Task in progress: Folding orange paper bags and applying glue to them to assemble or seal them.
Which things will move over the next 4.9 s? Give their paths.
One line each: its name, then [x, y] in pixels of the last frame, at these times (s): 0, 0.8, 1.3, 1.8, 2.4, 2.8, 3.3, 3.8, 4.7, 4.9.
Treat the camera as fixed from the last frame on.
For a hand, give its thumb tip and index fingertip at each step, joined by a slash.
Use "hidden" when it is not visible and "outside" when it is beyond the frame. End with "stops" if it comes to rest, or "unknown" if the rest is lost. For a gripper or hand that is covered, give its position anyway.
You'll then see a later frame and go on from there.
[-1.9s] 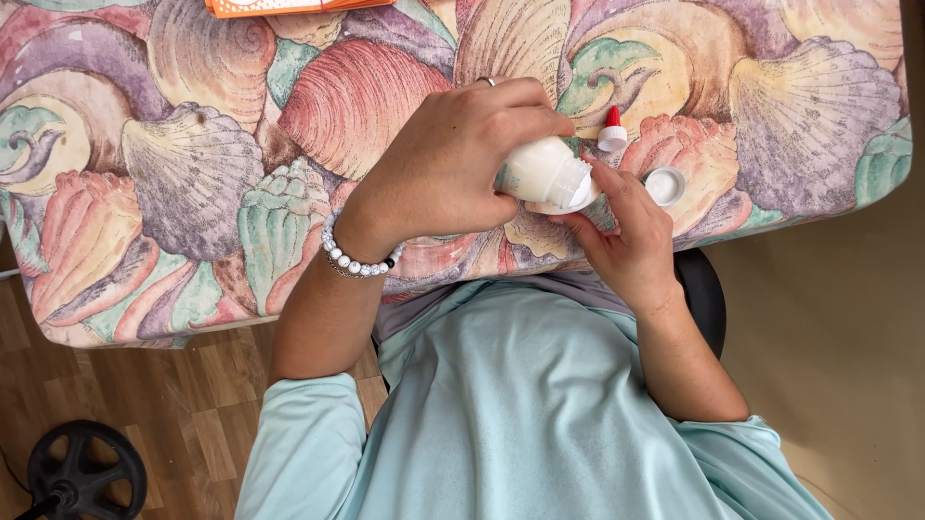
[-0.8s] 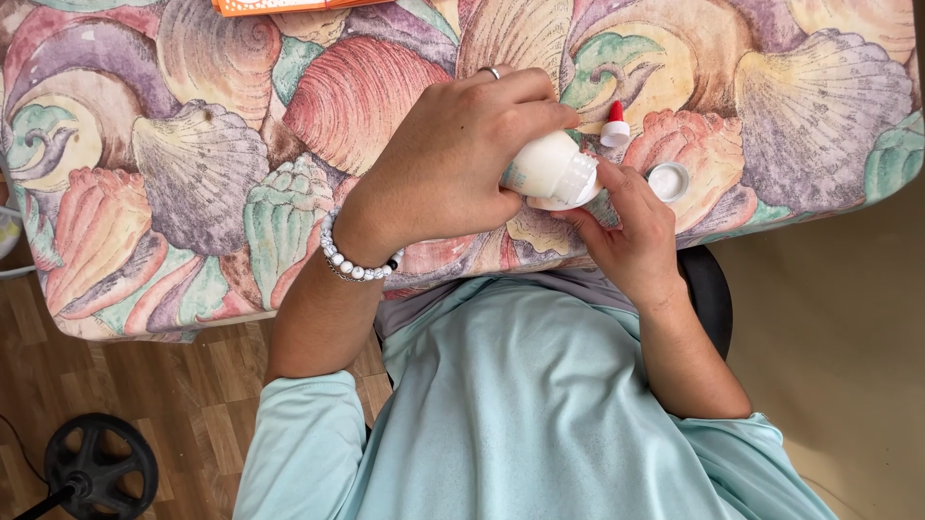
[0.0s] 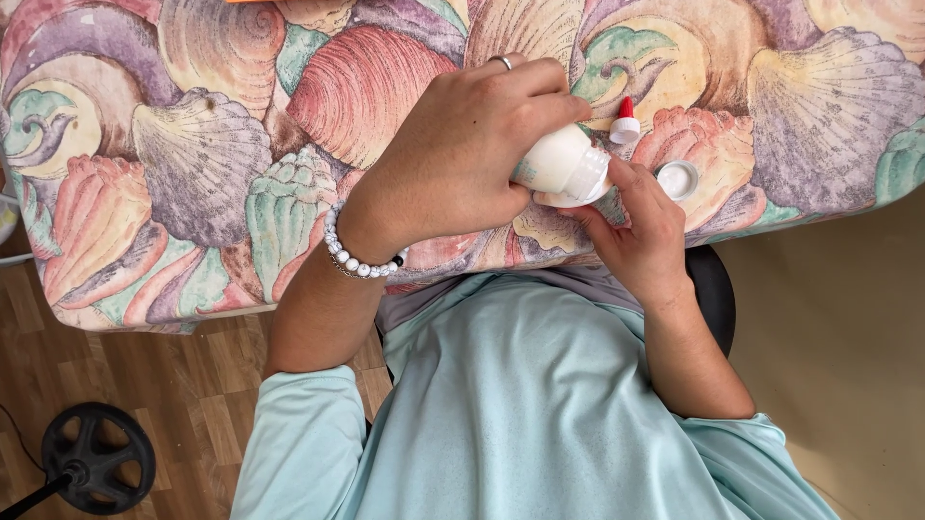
left hand: [526, 175]/[582, 124] [530, 171]/[584, 123] [533, 170]/[576, 128] [548, 178]/[581, 127] [549, 178]/[580, 125] [560, 184]/[582, 123] [562, 188]/[586, 122] [551, 173]/[584, 122] stops

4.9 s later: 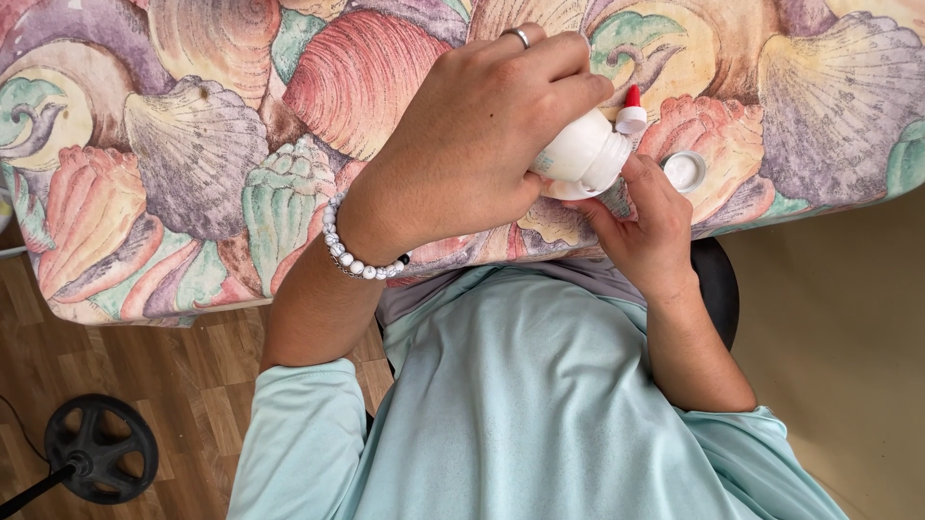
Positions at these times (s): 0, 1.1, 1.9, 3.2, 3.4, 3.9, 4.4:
left hand: [560, 169]/[593, 109] [554, 162]/[592, 107] [548, 157]/[588, 111] [545, 148]/[584, 118] stops

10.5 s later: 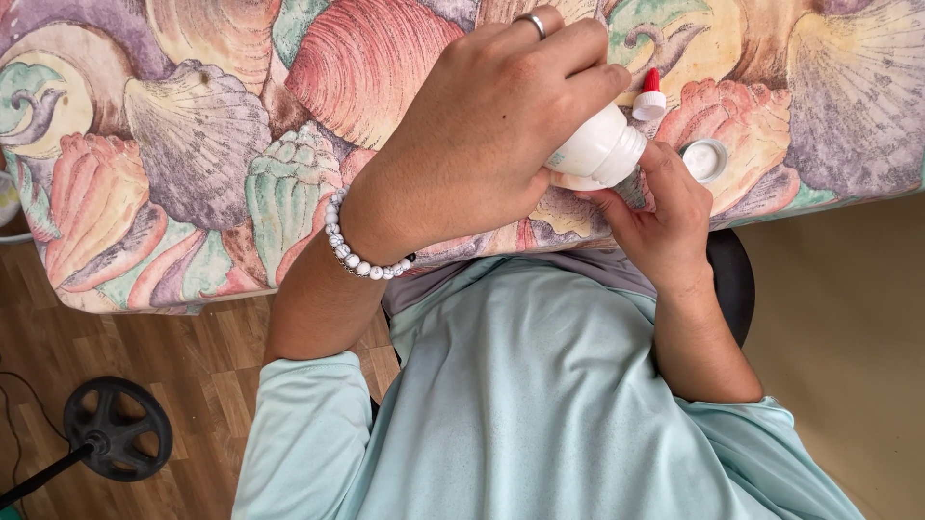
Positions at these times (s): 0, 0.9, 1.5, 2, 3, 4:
left hand: [559, 137]/[604, 95] [557, 127]/[608, 97] [558, 128]/[604, 102] [563, 131]/[619, 93] [560, 141]/[625, 85] [566, 121]/[622, 95]

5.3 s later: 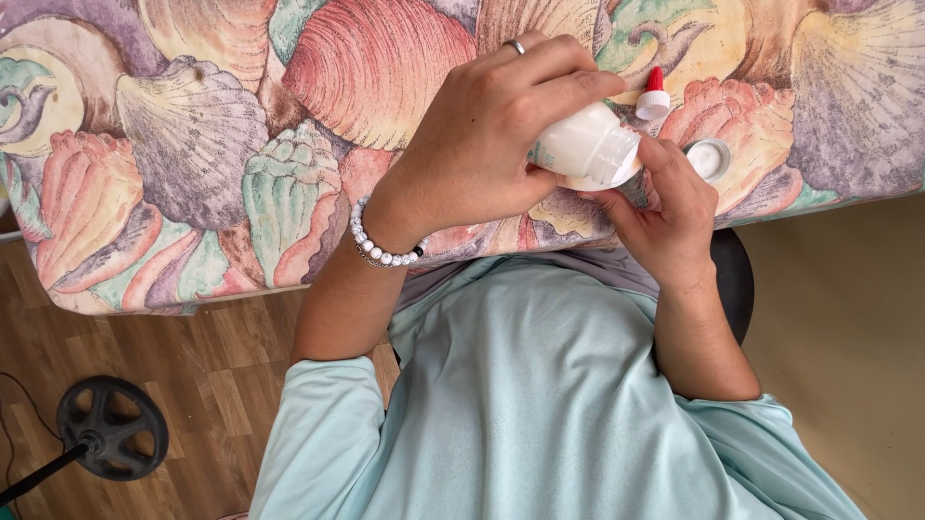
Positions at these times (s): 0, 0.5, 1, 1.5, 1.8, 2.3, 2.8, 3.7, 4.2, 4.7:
white wide-mouth glue jar: [581, 143] [582, 141] [587, 139] [583, 142] [573, 142] [566, 150] [560, 158] [558, 161] [554, 158] [552, 157]
left hand: [568, 162]/[625, 87] [573, 154]/[627, 87] [573, 143]/[630, 82] [568, 146]/[626, 87] [556, 162]/[614, 90] [550, 174]/[598, 98] [554, 172]/[587, 100] [542, 165]/[575, 103] [550, 182]/[573, 104] [555, 174]/[572, 104]
right hand: [587, 184]/[630, 141] [586, 185]/[631, 141] [587, 183]/[629, 146] [588, 186]/[630, 136] [586, 185]/[627, 134] [591, 184]/[626, 136] [597, 184]/[624, 144] [588, 187]/[619, 147] [604, 207]/[632, 130] [612, 210]/[640, 125]

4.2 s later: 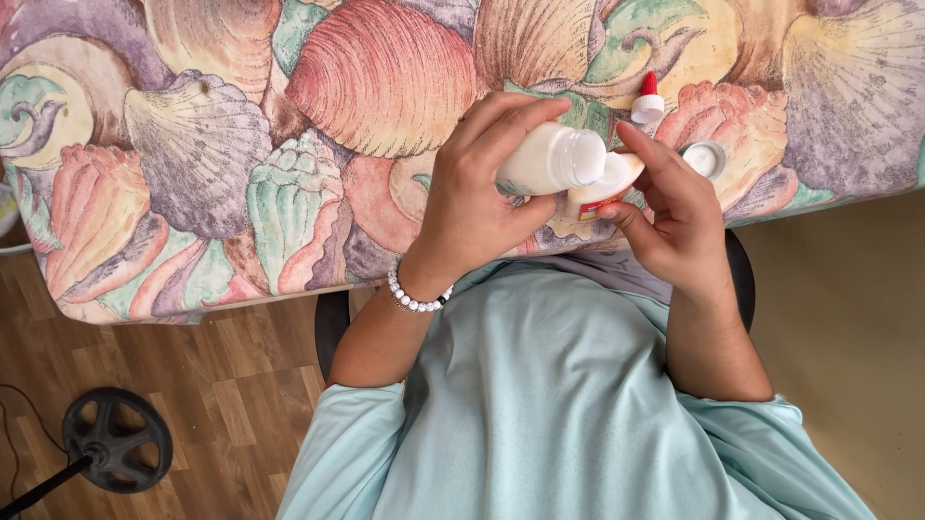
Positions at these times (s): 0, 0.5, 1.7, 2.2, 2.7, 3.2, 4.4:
white wide-mouth glue jar: [548, 157] [546, 156] [538, 162] [538, 165] [530, 160] [529, 154] [464, 119]
small glue bottle with red label: [607, 183] [609, 187] [606, 189] [606, 186] [598, 182] [610, 169] [588, 172]
left hand: [545, 181]/[565, 104] [549, 173]/[563, 104] [531, 183]/[566, 118] [527, 188]/[569, 121] [511, 184]/[562, 127] [519, 190]/[559, 120] [501, 149]/[472, 77]
right hand: [600, 206]/[624, 131] [608, 209]/[633, 125] [609, 209]/[630, 123] [610, 209]/[628, 122] [600, 204]/[616, 120] [615, 195]/[640, 105] [674, 190]/[712, 126]

